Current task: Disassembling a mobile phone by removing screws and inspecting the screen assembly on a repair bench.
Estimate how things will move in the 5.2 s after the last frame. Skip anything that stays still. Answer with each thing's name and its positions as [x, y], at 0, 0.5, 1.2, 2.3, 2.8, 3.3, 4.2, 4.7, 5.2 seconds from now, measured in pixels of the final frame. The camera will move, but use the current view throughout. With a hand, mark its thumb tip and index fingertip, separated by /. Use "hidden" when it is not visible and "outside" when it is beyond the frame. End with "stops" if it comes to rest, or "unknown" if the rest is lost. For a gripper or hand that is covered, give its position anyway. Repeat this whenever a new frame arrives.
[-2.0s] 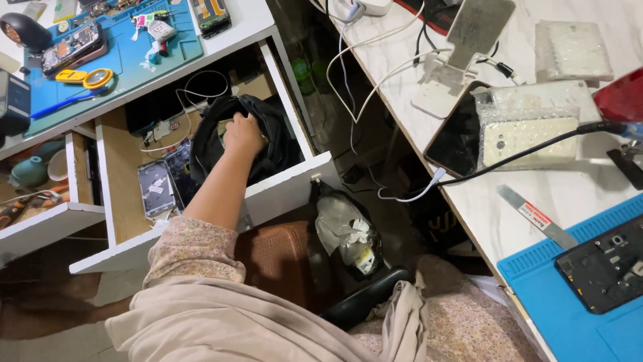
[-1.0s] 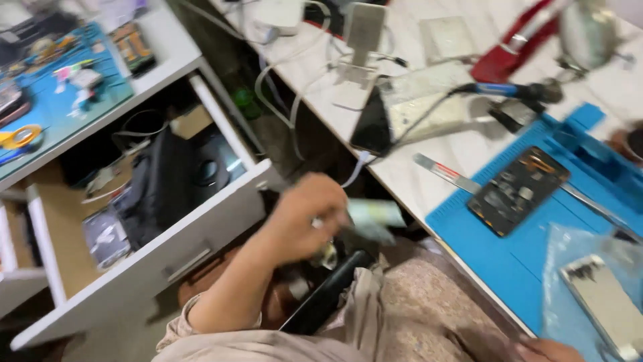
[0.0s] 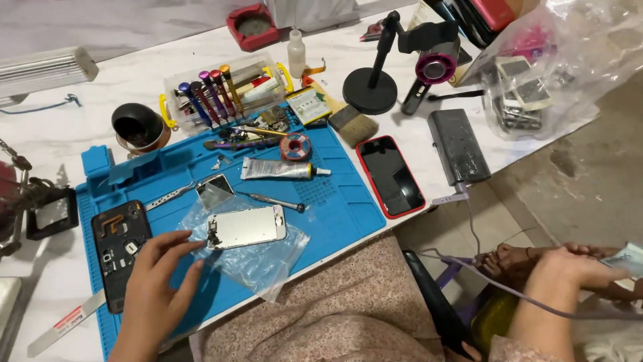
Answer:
white phone with loose screen assembly: [247, 227] [247, 227] [293, 197] [278, 191] [275, 189] [275, 191] [265, 201] stops
silver precision screwdriver: [274, 201] [274, 201] [274, 201] [274, 201] [274, 201] [274, 201] [417, 216] [406, 237] [401, 237]
blue-green banknote: [625, 260] [642, 311] [624, 307] hidden hidden hidden hidden hidden hidden
left hand: [196, 258]/[197, 239] [277, 172]/[284, 159] [293, 190]/[291, 171] [284, 209]/[281, 173] [281, 222]/[285, 178] [283, 223]/[289, 179] [275, 227]/[286, 191] stops
right hand: [629, 277]/[597, 264] [639, 329]/[607, 312] [634, 325]/[604, 299] unknown

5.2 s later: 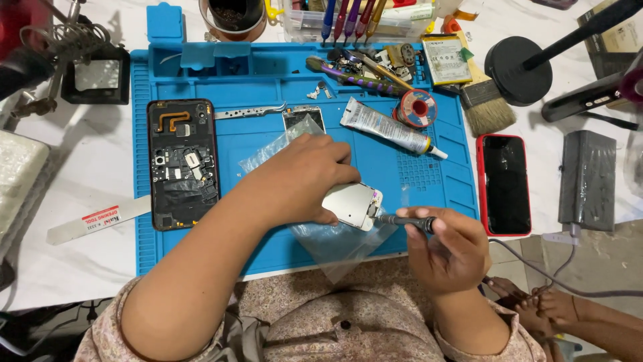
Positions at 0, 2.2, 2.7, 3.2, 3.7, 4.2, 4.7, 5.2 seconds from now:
silver precision screwdriver: [405, 220] [405, 207] [408, 208] [403, 213] [405, 213] [403, 209] [403, 210] [400, 214]
right hand: [413, 229]/[433, 223] [401, 218]/[435, 197] [410, 220]/[441, 195] [395, 220]/[426, 204] [399, 221]/[430, 205] [397, 220]/[436, 199] [397, 221]/[440, 201] [390, 220]/[414, 209]

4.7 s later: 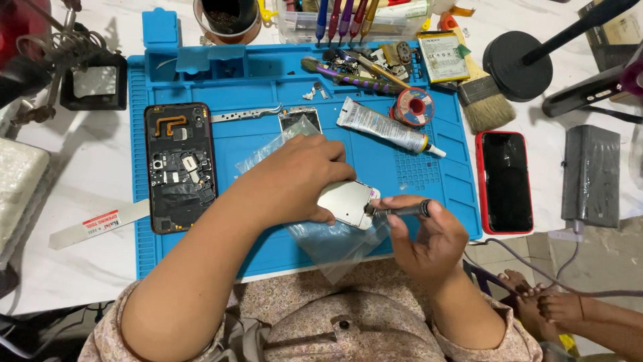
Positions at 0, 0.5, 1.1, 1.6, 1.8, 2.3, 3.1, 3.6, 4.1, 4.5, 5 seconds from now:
silver precision screwdriver: [400, 210] [396, 214] [403, 234] [400, 229] [400, 227] [407, 225] [411, 217] [421, 207] [423, 209] [431, 207] [427, 219]
right hand: [395, 221]/[437, 201] [387, 220]/[410, 209] [392, 234]/[417, 233] [386, 238]/[419, 220] [390, 233]/[423, 226] [400, 235]/[429, 217] [401, 225]/[445, 206] [404, 214]/[467, 192] [407, 217]/[476, 199] [407, 212]/[488, 202] [421, 225]/[474, 228]

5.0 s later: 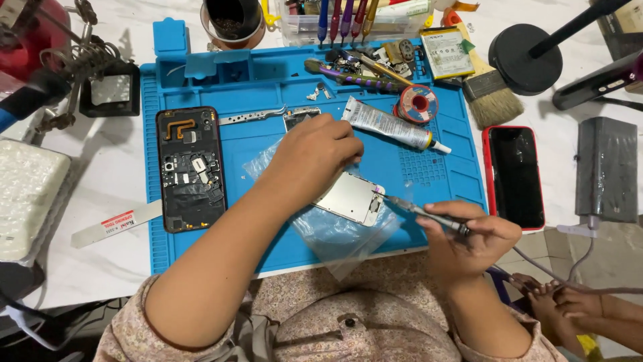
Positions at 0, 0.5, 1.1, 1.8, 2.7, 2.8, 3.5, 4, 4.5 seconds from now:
silver precision screwdriver: [424, 213] [422, 223] [410, 232] [408, 224] [412, 223] stops
left hand: [356, 159]/[354, 157] [337, 146]/[351, 140] [342, 224]/[361, 178] [354, 230]/[373, 180] [357, 230]/[372, 187] [354, 230]/[373, 187] [348, 234]/[380, 173] [348, 234]/[368, 184] [353, 226]/[371, 183]
right hand: [419, 219]/[470, 222] [437, 235]/[470, 261] [435, 246]/[418, 230] [428, 238]/[417, 226] [428, 237]/[417, 224] [429, 236]/[415, 223] [427, 227]/[415, 219] [422, 218]/[411, 211] [418, 220]/[410, 211]

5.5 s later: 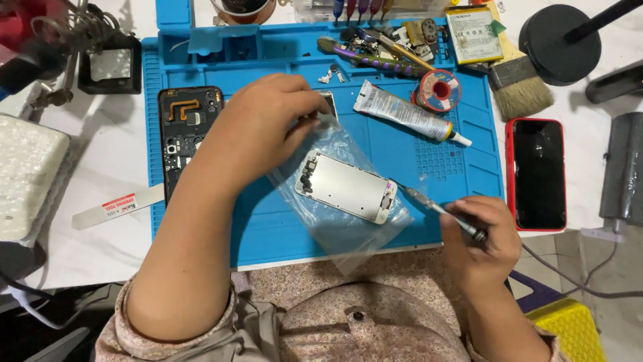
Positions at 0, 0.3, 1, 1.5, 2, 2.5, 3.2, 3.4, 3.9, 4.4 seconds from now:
white phone with loose screen assembly: [346, 187] [342, 188] [340, 187] [349, 180] [379, 180] [397, 171] [389, 147] [391, 136] [393, 108] [411, 124]
silver precision screwdriver: [442, 211] [436, 206] [433, 206] [437, 205] [424, 205] [421, 200] [503, 221] [588, 262] [527, 184] [531, 183]
left hand: [315, 125]/[322, 119] [315, 173]/[313, 157] [293, 173]/[297, 167] [302, 156]/[318, 155] [368, 150]/[371, 128] [390, 168]/[382, 145] [370, 146]/[373, 135] [370, 150]/[377, 138] [401, 154]/[392, 147] [412, 180]/[412, 182]
right hand: [443, 209]/[455, 207] [441, 213]/[449, 209] [448, 221]/[442, 208] [448, 221]/[444, 208] [414, 220]/[423, 212] [407, 220]/[414, 215] [497, 230]/[505, 224] [597, 281]/[612, 274] [533, 205]/[550, 201] [536, 195]/[549, 196]

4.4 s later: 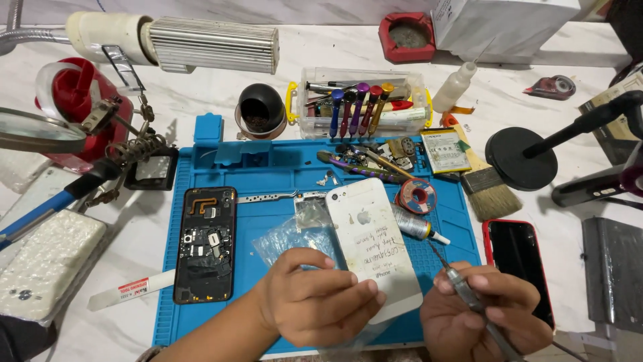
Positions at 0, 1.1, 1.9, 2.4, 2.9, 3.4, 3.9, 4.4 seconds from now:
white phone with loose screen assembly: [374, 249] [359, 265] [360, 275] [361, 274] [361, 271] [363, 277] [362, 276] [369, 272]
silver precision screwdriver: [476, 305] [458, 279] [463, 290] [460, 289] [459, 292] [460, 307] [461, 307] [462, 288]
left hand: [379, 295]/[376, 298] [360, 243]/[371, 215] [356, 250]/[376, 226] [358, 250]/[379, 226] [359, 249]/[382, 228] [358, 248]/[381, 230] [357, 244]/[380, 227] [357, 245]/[384, 216]
right hand: [479, 318]/[494, 318] [437, 265]/[532, 282] [432, 275]/[434, 263] [433, 273]/[433, 261] [427, 271]/[432, 261] [426, 281]/[426, 269] [430, 281]/[429, 272] [432, 271]/[449, 266]

